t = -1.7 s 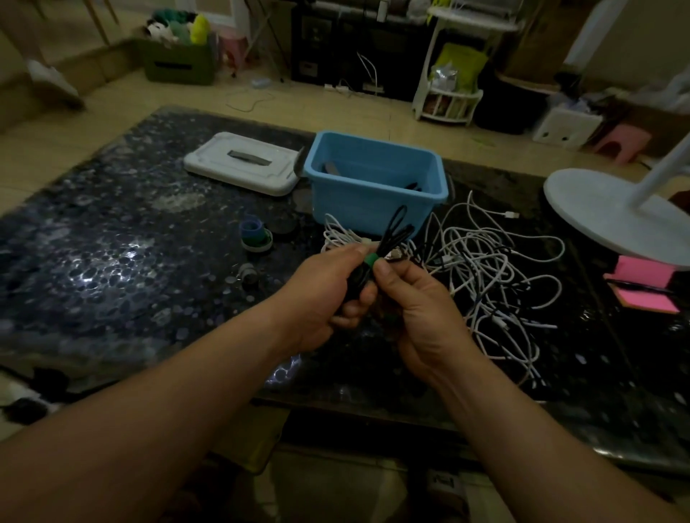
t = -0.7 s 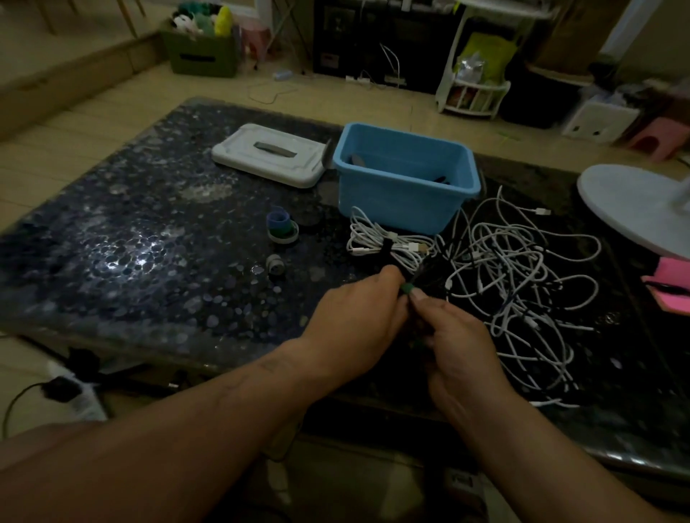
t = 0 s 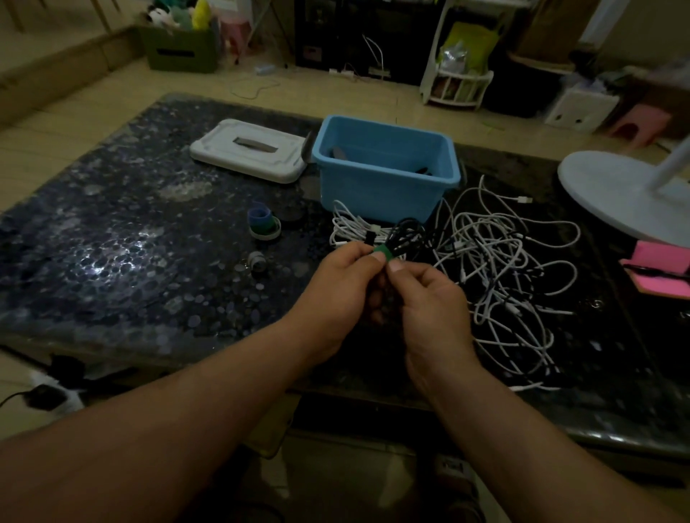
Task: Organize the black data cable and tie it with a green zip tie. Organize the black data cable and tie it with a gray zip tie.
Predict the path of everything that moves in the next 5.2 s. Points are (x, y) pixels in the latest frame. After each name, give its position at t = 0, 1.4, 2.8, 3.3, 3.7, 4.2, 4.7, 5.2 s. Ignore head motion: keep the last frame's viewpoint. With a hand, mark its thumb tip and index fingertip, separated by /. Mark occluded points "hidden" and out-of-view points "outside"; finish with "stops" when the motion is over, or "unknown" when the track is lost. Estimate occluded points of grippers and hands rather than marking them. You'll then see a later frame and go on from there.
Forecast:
black cable bundle with green tie: (388, 248) (388, 241) (349, 254) (358, 266) stops
black data cable: (466, 261) (466, 261) (466, 261) (466, 261) (466, 261) (484, 260) (425, 235) (417, 241)
left hand: (381, 258)/(386, 270) (376, 242)/(387, 256) (312, 230)/(316, 238) (344, 234)/(348, 237) (432, 274)/(431, 288) (485, 267)/(487, 276) (437, 226)/(448, 240) (427, 229)/(435, 241)
right hand: (391, 265)/(382, 275) (385, 245)/(370, 250) (358, 269)/(360, 255) (387, 257)/(392, 235) (581, 267)/(566, 265) (589, 266)/(570, 266) (565, 316)/(552, 312) (522, 338)/(532, 346)

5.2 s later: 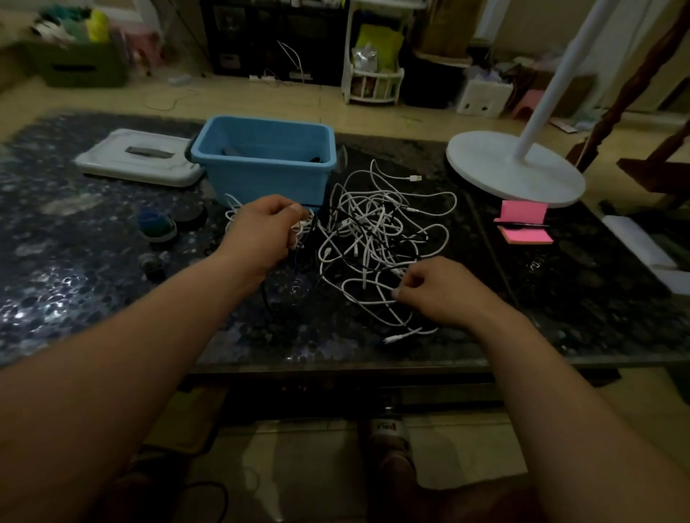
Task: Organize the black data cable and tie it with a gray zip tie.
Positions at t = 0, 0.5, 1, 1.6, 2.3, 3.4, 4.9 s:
black data cable: (321, 226) (318, 222) (344, 234) (369, 232) (329, 218) (265, 204) (287, 265)
tangled white cables: (377, 243) (379, 239) (375, 240) (375, 239) (366, 234) (347, 227) (344, 225)
left hand: (297, 208)/(308, 218) (305, 214)/(307, 217) (313, 239)/(318, 232) (355, 284)/(337, 287) (291, 225)/(304, 225) (237, 209)/(246, 214) (228, 238)/(231, 253)
right hand: (397, 293)/(405, 298) (401, 294)/(398, 294) (394, 250)/(408, 255) (393, 221)/(400, 232) (340, 233)/(349, 241) (246, 248)/(232, 229) (281, 269)/(278, 285)

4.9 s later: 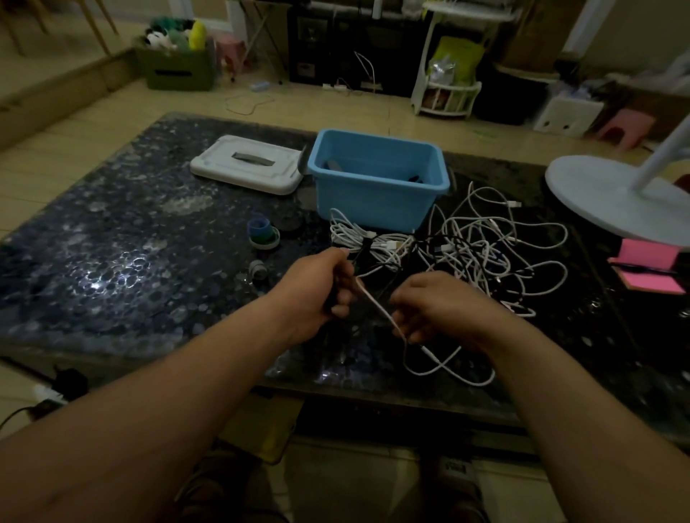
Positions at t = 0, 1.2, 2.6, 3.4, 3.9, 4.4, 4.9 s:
black data cable: (369, 280) (399, 253) (380, 233) (364, 237) (298, 200) (309, 225) (256, 207)
left hand: (345, 256)/(350, 273) (385, 278)/(404, 305) (390, 249)/(403, 235) (374, 244)/(352, 272) (302, 197)/(303, 224) (319, 223)/(334, 250) (271, 199)/(280, 218)
right hand: (394, 293)/(389, 310) (407, 265)/(407, 282) (382, 225)/(371, 227) (411, 213)/(404, 207) (339, 224)/(337, 236) (319, 264)/(315, 272) (364, 266)/(381, 279)

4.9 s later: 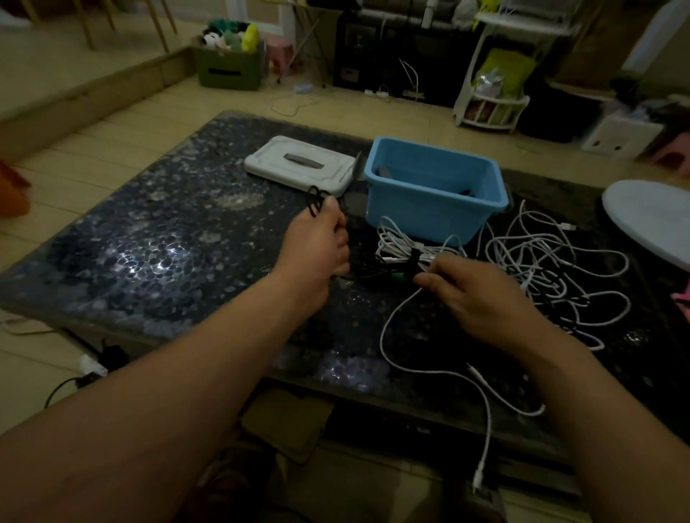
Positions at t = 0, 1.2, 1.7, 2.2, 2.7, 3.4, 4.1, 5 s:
black data cable: (319, 210) (374, 226) (370, 272) (407, 267) (404, 258) (385, 274) (410, 263) (422, 283)
left hand: (334, 204)/(342, 224) (389, 216)/(377, 248) (364, 230)/(377, 249) (426, 293)/(414, 295) (414, 261)/(409, 283) (384, 237)/(397, 257) (418, 262)/(418, 287) (436, 300)/(441, 283)
right hand: (419, 278)/(435, 293) (444, 241)/(441, 250) (386, 288)/(394, 297) (427, 272)/(435, 283) (446, 264)/(451, 281) (392, 283)/(403, 291) (424, 284)/(437, 289) (419, 266)/(432, 277)

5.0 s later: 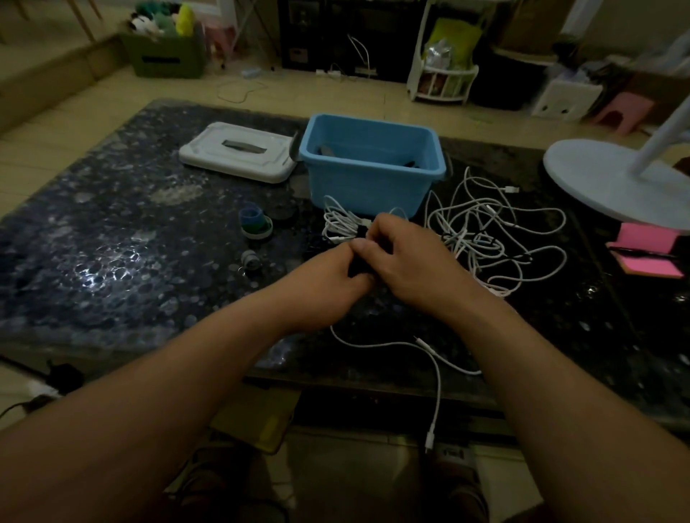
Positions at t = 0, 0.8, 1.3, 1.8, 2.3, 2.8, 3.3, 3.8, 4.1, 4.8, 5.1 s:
black data cable: (361, 259) (337, 247) (279, 209) (372, 244) (359, 244) (366, 270) (319, 252) (155, 186) (240, 216) (306, 257) (274, 235)
gray cable tie: (251, 260) (251, 260) (251, 260) (251, 260) (251, 260) (251, 260) (251, 260) (250, 258) (268, 243) (326, 263) (308, 250)
left hand: (376, 274)/(382, 257) (334, 226)/(355, 245) (284, 185)/(291, 209) (387, 254)/(386, 270) (390, 266)/(401, 239) (382, 286)/(398, 272) (330, 266)/(329, 270) (181, 182)/(184, 207) (258, 221)/(249, 250) (324, 275)/(321, 285) (292, 242)/(297, 243)
right hand: (354, 241)/(370, 252) (334, 254)/(335, 263) (379, 239)/(401, 258) (387, 223)/(390, 246) (378, 241)/(373, 246) (350, 239)/(368, 259) (316, 224)/(333, 245) (249, 266)/(251, 251) (277, 245)/(267, 243) (327, 261)/(321, 255) (331, 231)/(321, 237)

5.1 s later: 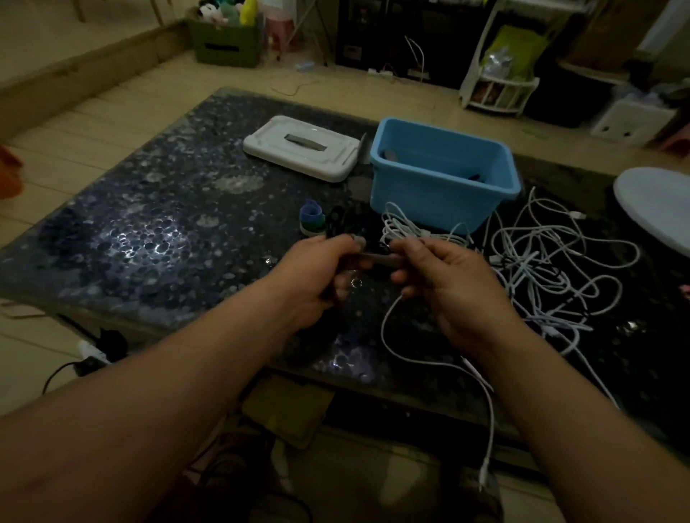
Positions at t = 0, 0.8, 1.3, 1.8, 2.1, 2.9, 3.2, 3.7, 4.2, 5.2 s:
black data cable: (341, 237) (348, 276) (369, 289) (383, 289) (387, 261) (391, 251) (396, 255) (405, 252) (414, 240) (397, 235)
gray cable tie: (377, 258) (384, 249) (407, 250) (383, 257) (387, 265) (398, 251) (401, 257) (404, 250) (404, 235) (397, 234)
left hand: (358, 247)/(362, 248) (364, 252)/(367, 267) (383, 275)/(388, 275) (392, 278)/(399, 281) (385, 257)/(393, 274) (398, 235)/(413, 200) (402, 241)/(426, 213) (405, 233)/(426, 239) (394, 227)/(399, 249) (389, 215)/(401, 249)
right hand: (406, 242)/(393, 247) (407, 236)/(402, 235) (420, 250)/(416, 259) (389, 263)/(381, 272) (390, 264)/(391, 280) (398, 256)/(383, 234) (398, 261)/(377, 245) (398, 254)/(391, 252) (408, 239)/(398, 234) (402, 240)/(387, 230)

